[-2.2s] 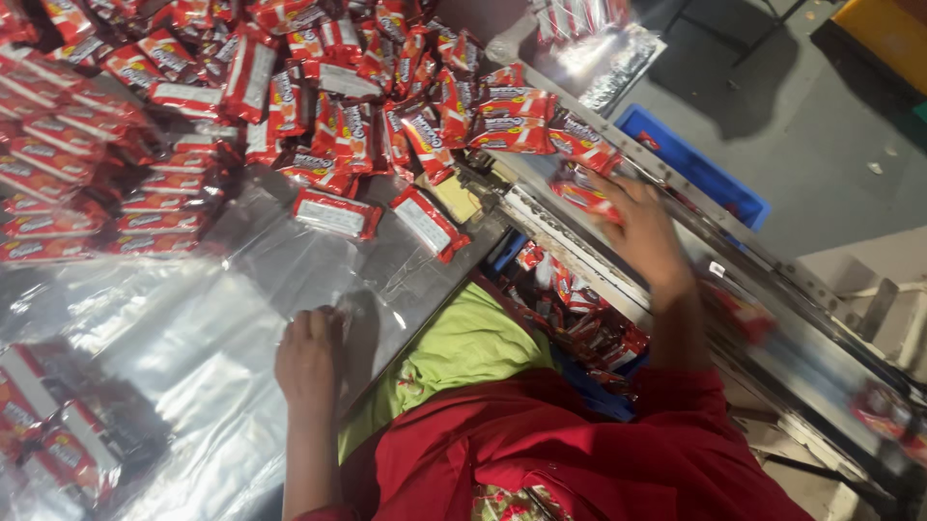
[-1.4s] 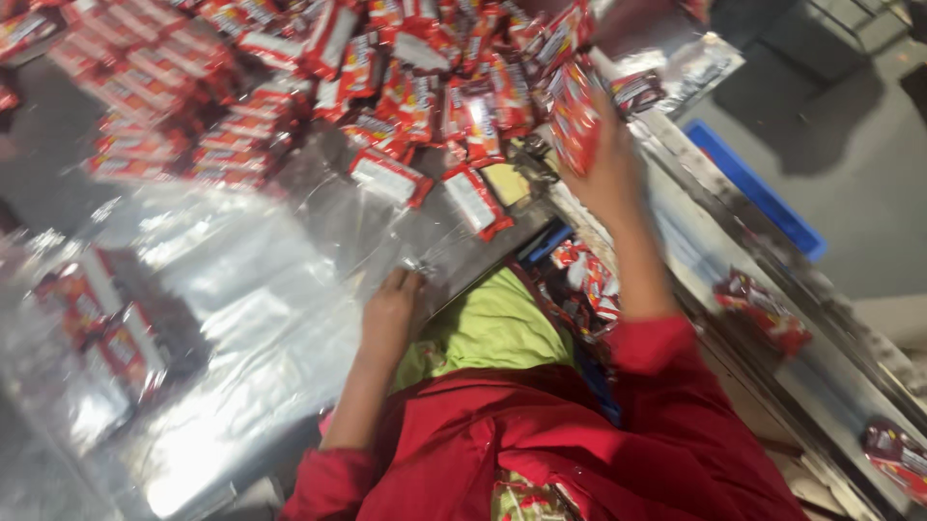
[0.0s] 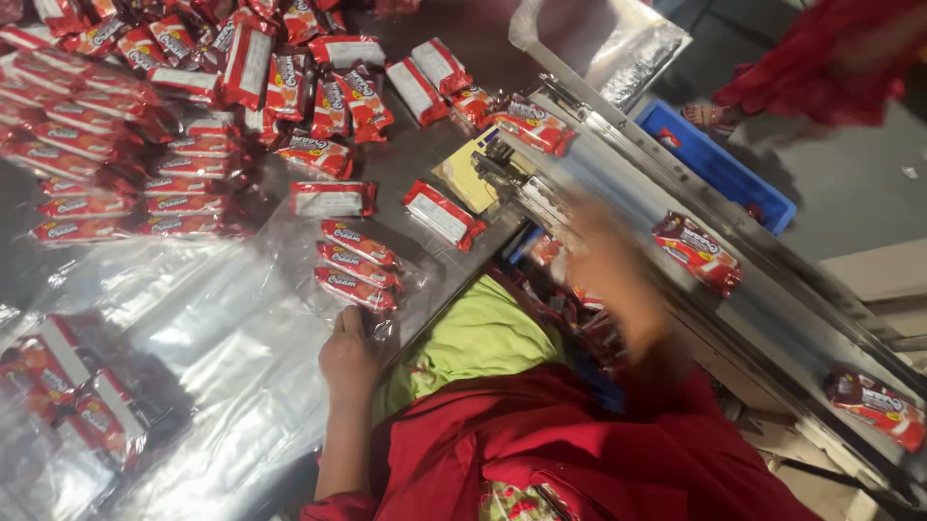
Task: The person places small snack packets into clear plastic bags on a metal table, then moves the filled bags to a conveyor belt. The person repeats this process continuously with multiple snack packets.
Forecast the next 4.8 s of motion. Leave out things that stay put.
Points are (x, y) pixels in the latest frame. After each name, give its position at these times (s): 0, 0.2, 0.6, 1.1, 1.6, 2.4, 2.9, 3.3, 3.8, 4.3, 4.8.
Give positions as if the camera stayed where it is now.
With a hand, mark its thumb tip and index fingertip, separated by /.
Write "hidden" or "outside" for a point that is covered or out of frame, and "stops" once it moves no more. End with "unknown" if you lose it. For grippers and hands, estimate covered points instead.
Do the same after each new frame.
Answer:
clear plastic bag: (355, 268) (361, 270) (356, 276) (348, 288) (322, 286) (310, 276) (326, 278) (324, 281) (319, 288) (327, 268) (329, 254)
bunch of red snack packets: (356, 265) (362, 267) (363, 270) (352, 280) (295, 248) (310, 240) (326, 248) (317, 252) (300, 252) (293, 226) (296, 219)
bunch of red snack packets: (697, 250) (669, 236) (433, 161) (421, 336) (284, 312) (278, 308) (286, 304) (276, 300) (283, 307) (273, 286) (276, 280)
red and white snack packet: (443, 216) (443, 216) (443, 216) (428, 342) hidden hidden hidden hidden hidden hidden hidden
bunch of red snack packets: hidden hidden hidden hidden hidden (303, 156) (311, 131) (397, 198) (360, 284) (370, 268) (376, 260)
bunch of red snack packets: hidden hidden hidden hidden hidden hidden hidden hidden hidden (415, 96) (415, 133)
left hand: (389, 330)/(361, 320) (389, 337)/(365, 320) (387, 338)/(363, 323) (355, 335)/(354, 329) (424, 349)/(431, 328) (363, 324)/(354, 320) (368, 336)/(356, 316) (354, 337)/(351, 311) (380, 328)/(381, 318) (384, 317)/(353, 317) (393, 311)/(358, 308)
right hand: (564, 264)/(569, 209) (656, 248)/(678, 178) (442, 199)/(432, 134) (427, 323)/(411, 310) (361, 355)/(344, 309) (332, 226)/(306, 197) (320, 169)/(308, 129) (398, 242)/(395, 187) (393, 322)/(386, 300) (423, 327)/(428, 323) (403, 171)/(411, 117)

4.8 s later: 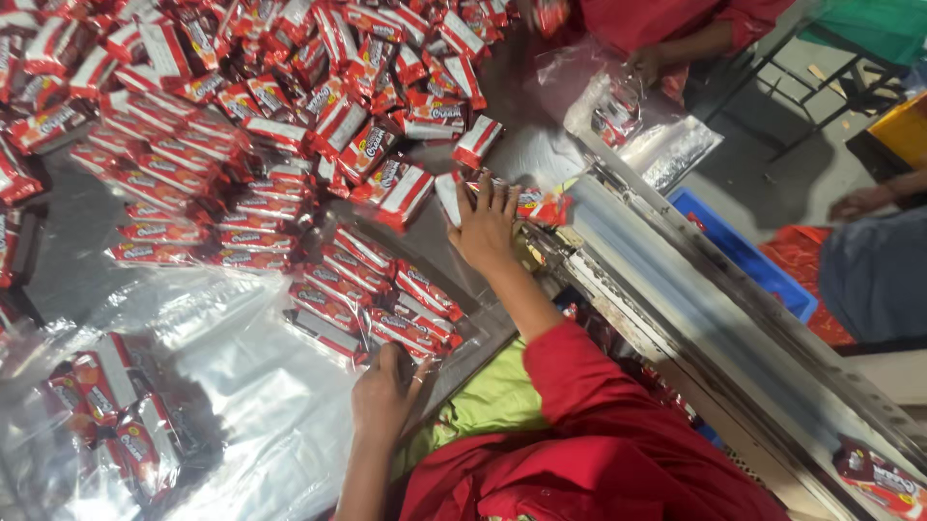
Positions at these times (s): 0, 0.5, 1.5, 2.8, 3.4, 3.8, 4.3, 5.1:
clear plastic bag: hidden hidden hidden (361, 318) (377, 323) (369, 317) (388, 309) (407, 310)
bunch of red snack packets: (352, 266) (354, 268) (327, 267) hidden hidden hidden hidden hidden
bunch of red snack packets: (417, 311) (421, 311) (403, 288) hidden hidden hidden hidden hidden
bunch of red snack packets: (466, 198) (486, 171) (393, 336) hidden hidden hidden hidden hidden
bunch of red snack packets: hidden hidden hidden hidden (633, 273) (637, 267) (488, 317) (413, 314)
left hand: (429, 363)/(396, 357) (431, 365)/(399, 354) (415, 382)/(413, 372) (368, 410)/(367, 389) (373, 416)/(369, 391) (381, 368)/(373, 365) (440, 369)/(432, 348) (434, 383)/(403, 371)
right hand: (451, 231)/(464, 184) (493, 198)/(510, 155) (424, 353)/(422, 328) (416, 252)/(404, 252) (626, 293)/(636, 239) (635, 298)/(650, 245) (491, 368)/(504, 339) (426, 368)/(444, 316)

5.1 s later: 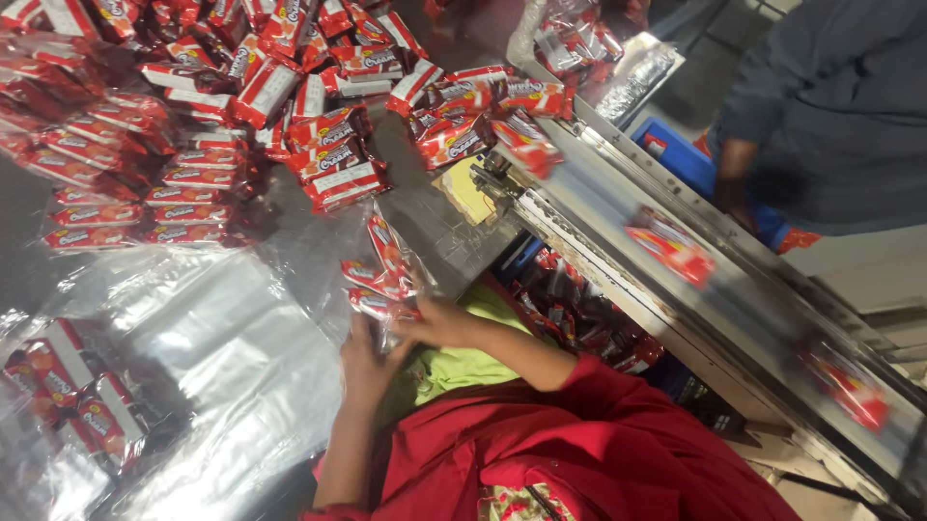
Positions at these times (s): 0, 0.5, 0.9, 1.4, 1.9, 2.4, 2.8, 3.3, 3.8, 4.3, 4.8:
clear plastic bag: (374, 272) (384, 274) (379, 265) (343, 263) (335, 282) (360, 270) (384, 276) (353, 273) (348, 279) (350, 283) (345, 276)
bunch of red snack packets: (381, 275) (379, 262) (376, 252) (321, 243) (318, 261) (354, 241) (378, 248) (352, 250) (341, 254) stops
bunch of red snack packets: hidden (587, 163) (428, 353) (352, 297) (344, 330) (351, 299) (357, 291) (312, 298) (305, 305) (307, 306) (299, 301)
bunch of red snack packets: hidden hidden hidden hidden hidden hidden hidden (552, 166) (626, 226) (402, 229) (436, 357)
left hand: (409, 342)/(376, 333) (412, 336)/(392, 330) (367, 319)/(368, 319) (367, 341)/(349, 322) (329, 349)/(332, 353) (371, 338)/(369, 333) (449, 353)/(445, 338) (395, 324)/(388, 312) (395, 326)/(383, 318) (393, 328)/(383, 319) (359, 321)/(362, 320)
right hand: (399, 328)/(414, 275) (581, 187)/(589, 137) (444, 350)/(424, 335) (391, 328)/(389, 307) (363, 337)/(361, 316) (398, 310)/(397, 287) (395, 314)/(406, 259) (549, 180)/(564, 130) (621, 256)/(629, 190) (417, 279)/(389, 219) (467, 335)/(442, 318)

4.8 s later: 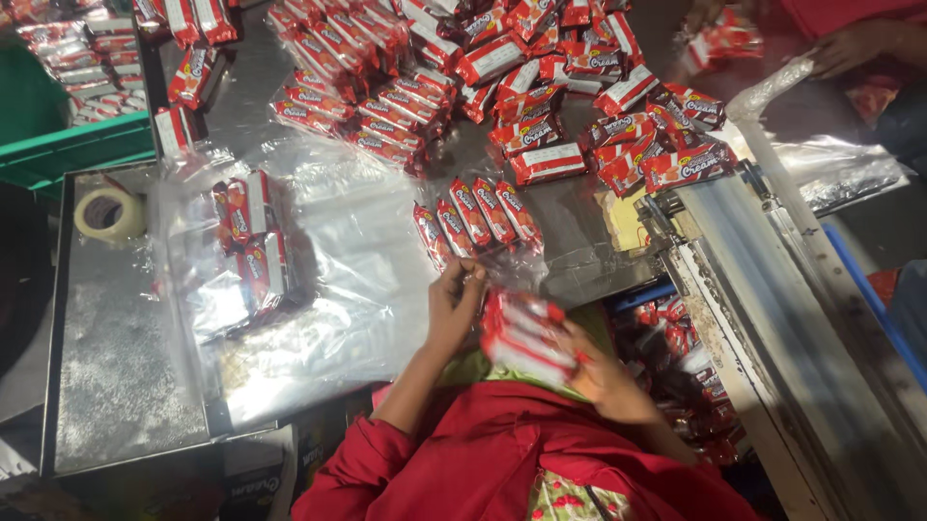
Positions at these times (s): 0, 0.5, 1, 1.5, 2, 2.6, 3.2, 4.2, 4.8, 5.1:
clear plastic bag: (481, 232) (485, 222) (488, 234) (489, 234) (490, 225) (503, 199) (334, 55) (334, 55) hidden hidden
clear plastic bag: hidden hidden hidden hidden hidden hidden (396, 282) (456, 249) (473, 259) (469, 261)
bunch of red snack packets: (494, 211) (478, 184) (478, 190) (477, 196) (468, 173) hidden hidden hidden hidden hidden
bunch of red snack packets: (442, 234) (442, 221) (440, 224) (440, 231) (438, 208) hidden hidden hidden hidden hidden
bunch of red snack packets: (527, 339) (513, 245) (516, 254) (514, 259) (510, 226) hidden hidden hidden hidden hidden
bunch of red snack packets: hidden (618, 152) (620, 124) (581, 239) (512, 274) (536, 224) hidden hidden hidden hidden
bunch of red snack packets: hidden hidden hidden hidden hidden hidden (471, 74) (508, 108) (547, 177) (539, 247)
left hand: (483, 274)/(484, 275) (513, 296)/(483, 265) (510, 301)/(483, 283) (490, 288)/(478, 280) (484, 301)/(481, 293) (477, 313)/(471, 296) (419, 333)/(385, 317) (456, 304)/(451, 283) (456, 304)/(457, 291) (458, 321)/(457, 297)
right hand: (570, 331)/(544, 307) (516, 301)/(516, 280) (614, 154)/(629, 99) (605, 254)/(591, 231) (527, 286)/(521, 278) (478, 201)/(475, 181) (439, 93)/(459, 56) (499, 122)/(517, 60) (538, 200)/(558, 156) (540, 289)/(540, 240)

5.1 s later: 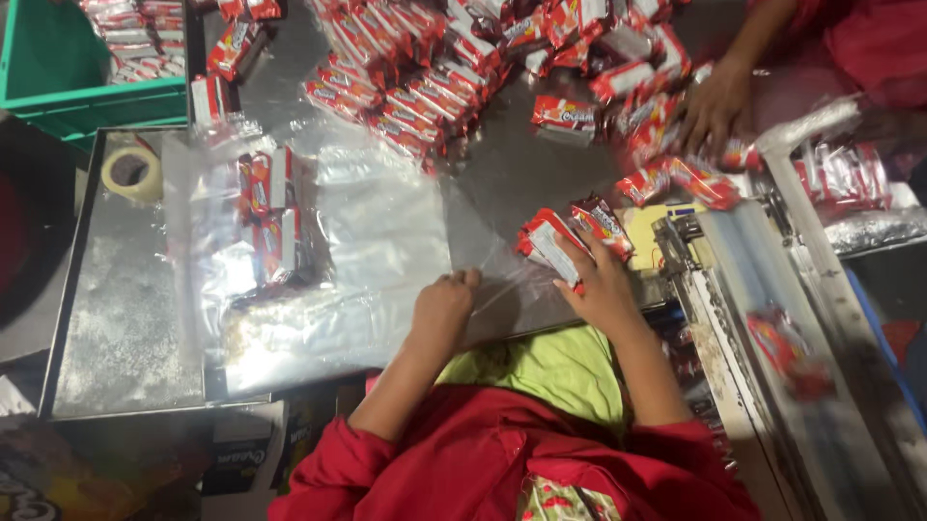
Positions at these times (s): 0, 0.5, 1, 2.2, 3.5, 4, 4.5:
clear plastic bag: (485, 253) (489, 257) (500, 249) (523, 226) (525, 216) (523, 207) (524, 208)
bunch of red snack packets: (558, 247) (494, 282) (501, 257) (534, 229) (547, 194) stops
bunch of red snack packets: hidden hidden hidden (549, 339) (498, 208) (494, 200) (495, 200)
bunch of red snack packets: hidden hidden hidden hidden (799, 291) (851, 309) (551, 313)
left hand: (466, 313)/(469, 288) (465, 252)/(472, 241) (477, 295)/(483, 287) (501, 249)/(500, 252) (531, 270)/(536, 256) (531, 266)/(540, 251) (530, 244)/(534, 245)
right hand: (553, 290)/(560, 241) (501, 323)/(504, 268) (507, 277)/(526, 245) (573, 355)/(560, 321) (776, 300)/(833, 264) (797, 328)/(888, 287) (592, 322)/(582, 291)

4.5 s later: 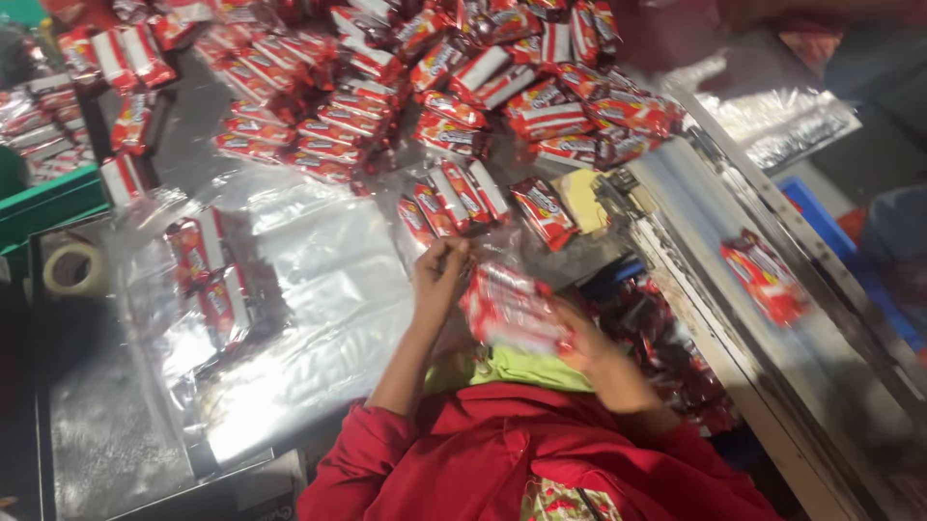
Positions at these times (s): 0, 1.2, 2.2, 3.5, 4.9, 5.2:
clear plastic bag: (456, 217) (500, 219) (475, 221) (240, 47) (306, 15) (306, 15)
clear plastic bag: hidden hidden hidden (376, 269) (422, 242) (442, 256)
bunch of red snack packets: (469, 194) (489, 174) (474, 168) hidden hidden hidden
bunch of red snack packets: (426, 217) (449, 210) (433, 196) hidden hidden hidden
bunch of red snack packets: (514, 310) (520, 240) (499, 234) hidden hidden hidden
bunch of red snack packets: hidden (739, 231) (508, 300) hidden hidden hidden
bunch of red snack packets: hidden hidden hidden hidden (873, 245) (768, 221)
left hand: (471, 250)/(477, 250) (494, 291)/(490, 273) (466, 297)/(456, 290) (420, 345)/(417, 320) (427, 302)/(431, 293) (448, 314)/(453, 299)
right hand: (553, 309)/(540, 280) (720, 260)/(766, 201) (524, 311)/(512, 289) (311, 99)/(303, 93) (827, 253)/(914, 217) (725, 277)/(785, 189)

